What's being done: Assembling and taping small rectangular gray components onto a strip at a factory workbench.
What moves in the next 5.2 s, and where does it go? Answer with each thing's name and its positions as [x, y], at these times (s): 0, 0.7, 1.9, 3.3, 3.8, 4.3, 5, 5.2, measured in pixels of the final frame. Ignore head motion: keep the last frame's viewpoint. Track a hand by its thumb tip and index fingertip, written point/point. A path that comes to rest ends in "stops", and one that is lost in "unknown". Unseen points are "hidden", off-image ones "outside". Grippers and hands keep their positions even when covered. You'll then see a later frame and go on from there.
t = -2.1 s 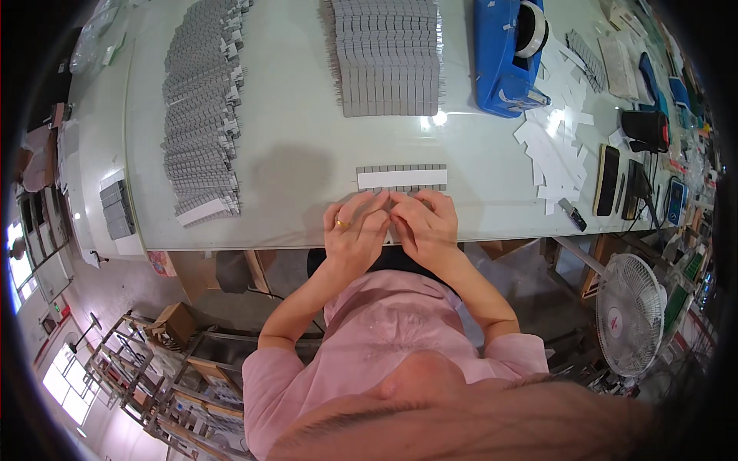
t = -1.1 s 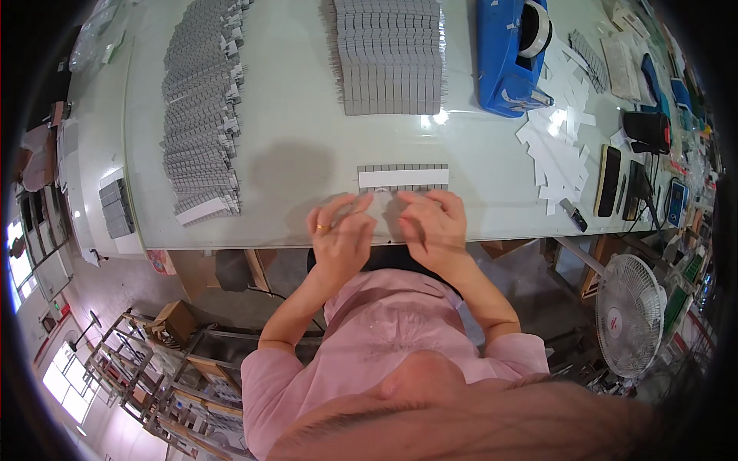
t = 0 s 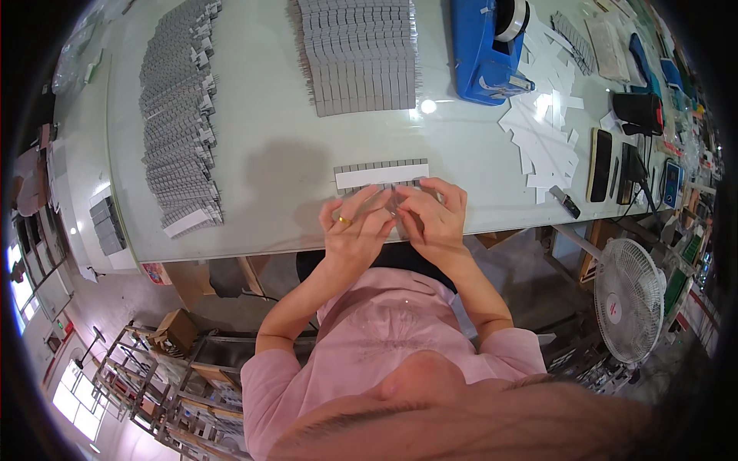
left hand: [388, 216]/[383, 218] [389, 213]/[385, 215] [381, 213]/[377, 215] [358, 211]/[349, 214] [373, 216]/[367, 218] [358, 207]/[348, 212] [362, 200]/[348, 205] [361, 188]/[348, 194]
right hand: [401, 208]/[406, 204] [400, 208]/[402, 206] [396, 211]/[398, 208] [405, 207]/[411, 202] [384, 211]/[386, 209] [422, 193]/[430, 190] [426, 191]/[434, 191] [425, 180]/[435, 181]

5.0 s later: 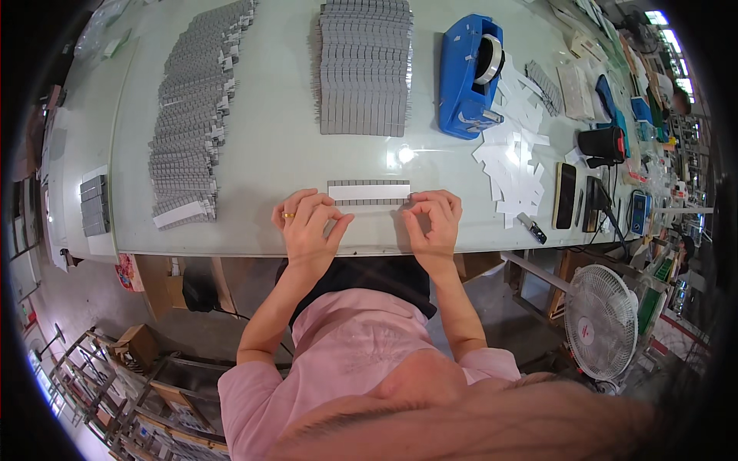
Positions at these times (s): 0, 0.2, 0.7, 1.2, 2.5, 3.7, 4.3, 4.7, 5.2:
left hand: [348, 217]/[335, 219] [347, 205]/[336, 208] [347, 200]/[337, 205] [344, 199]/[334, 201] [338, 197]/[324, 185] [335, 196]/[321, 183] [334, 197]/[321, 187] [332, 195]/[322, 188] [323, 197]/[314, 191]
right hand: [405, 213]/[413, 212] [406, 203]/[414, 203] [404, 197]/[412, 198] [403, 197]/[411, 200] [401, 216]/[395, 199] [423, 209]/[419, 195] [480, 145]/[486, 134] [482, 107]/[485, 103] [484, 132]/[487, 131]

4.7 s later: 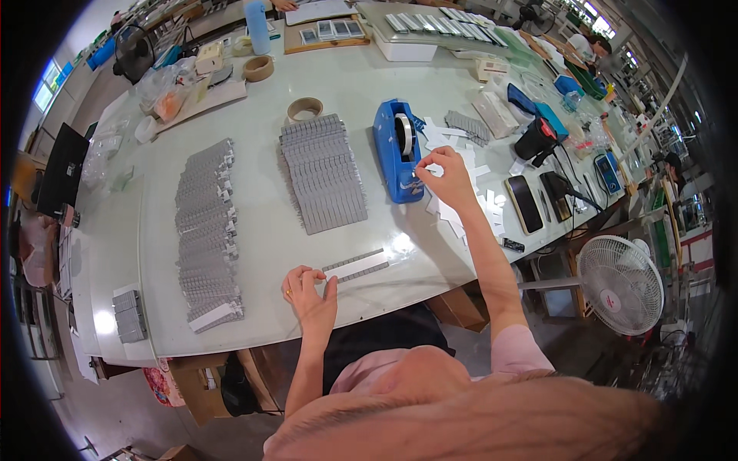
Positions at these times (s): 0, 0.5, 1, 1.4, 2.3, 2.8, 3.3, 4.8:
gray component strip with white paper backing: [355, 266] [355, 266] [355, 266] [355, 266] [354, 268] [350, 268] [355, 272] [212, 314]
left hand: [333, 282]/[323, 278] [326, 285]/[317, 281] [355, 317]/[349, 309] [340, 306]/[334, 304] [328, 299]/[325, 281] [345, 308]/[338, 285] [349, 299]/[331, 273] [348, 318]/[340, 290]
right hand: [420, 171]/[421, 168] [429, 190]/[431, 188] [367, 310]/[361, 304] [359, 292]/[358, 282] [347, 281]/[346, 277] [346, 283]/[342, 269] [394, 260]/[395, 244] [366, 263]/[356, 245]

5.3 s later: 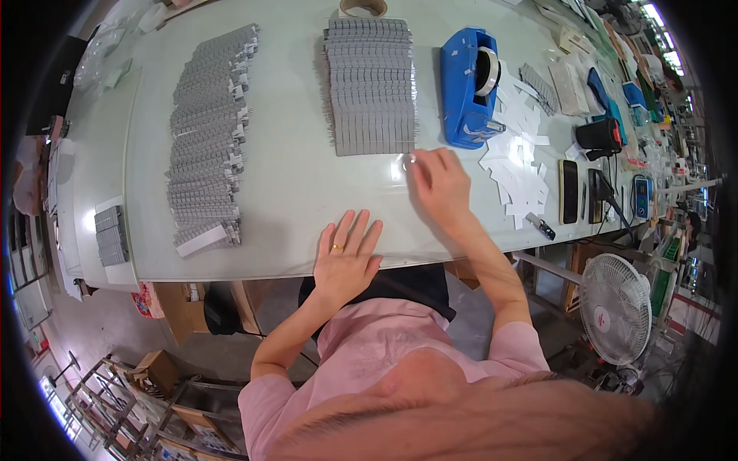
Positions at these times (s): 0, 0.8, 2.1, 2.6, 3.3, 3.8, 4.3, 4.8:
gray segmented component strip: [375, 142] [375, 142] [375, 142] [375, 146] [376, 149] [386, 205] stops
left hand: [374, 257]/[379, 224] [374, 256]/[379, 225] [346, 210]/[343, 190] [326, 151]/[325, 147] [327, 154]/[327, 152] [337, 220]/[337, 210] [374, 242]/[379, 221] [374, 243]/[379, 221]
right hand: [417, 165]/[417, 155] [386, 180]/[374, 155] [406, 169]/[402, 150] [420, 149]/[421, 146] [424, 152]/[425, 149] [436, 212]/[435, 207] [392, 233]/[386, 220] [393, 231]/[387, 218]

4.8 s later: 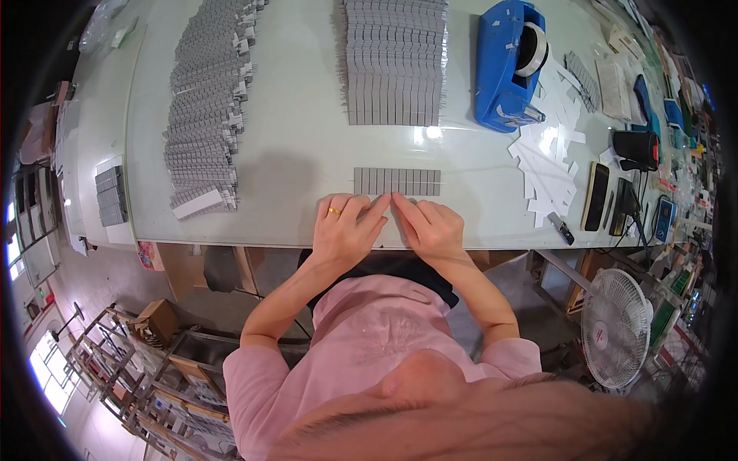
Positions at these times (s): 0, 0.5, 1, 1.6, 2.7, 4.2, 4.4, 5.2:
white paper strip: hidden hidden hidden hidden hidden [408, 194] [404, 184] [391, 180]
left hand: [380, 218]/[388, 197] [381, 217]/[389, 196] [387, 218]/[397, 199] [391, 217]/[400, 196] [371, 217]/[378, 196] [351, 212]/[349, 183] [351, 208]/[353, 186] [350, 212]/[353, 190]
right hand: [403, 208]/[398, 193] [400, 208]/[397, 195] [411, 211]/[406, 196] [410, 209]/[407, 194] [505, 170]/[517, 152] [448, 194]/[446, 188] [445, 182]/[442, 178] [432, 180]/[429, 177]

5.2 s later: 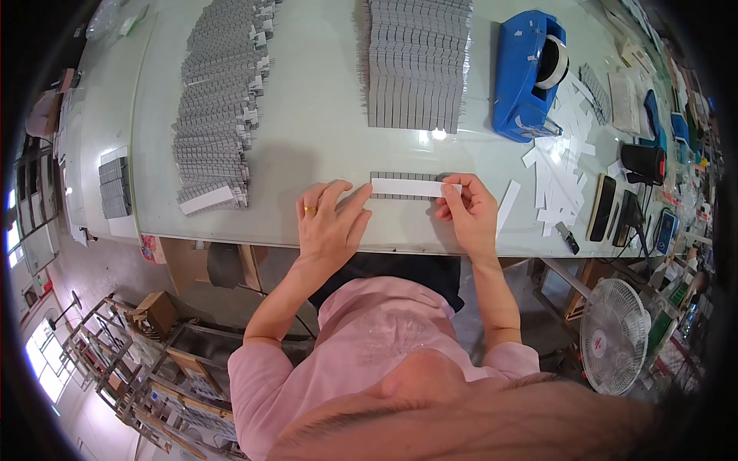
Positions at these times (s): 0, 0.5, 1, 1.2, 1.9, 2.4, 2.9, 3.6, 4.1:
length of clear tape: hidden hidden hidden hidden hidden [532, 128] [525, 164] [499, 179] [406, 216]
left hand: [363, 213]/[368, 192] [363, 213]/[370, 190] [362, 214]/[369, 191] [361, 217]/[367, 193] [381, 226]/[387, 203] [391, 221]/[402, 198] [514, 132]/[519, 133] [485, 163]/[480, 151] [365, 225]/[359, 223]
right hand: [446, 185]/[443, 182] [447, 188]/[445, 182] [456, 188]/[457, 179] [472, 186]/[473, 179] [401, 215]/[395, 199] [550, 128]/[555, 123] [525, 195]/[527, 195] [510, 204]/[511, 202] [442, 215]/[444, 213]

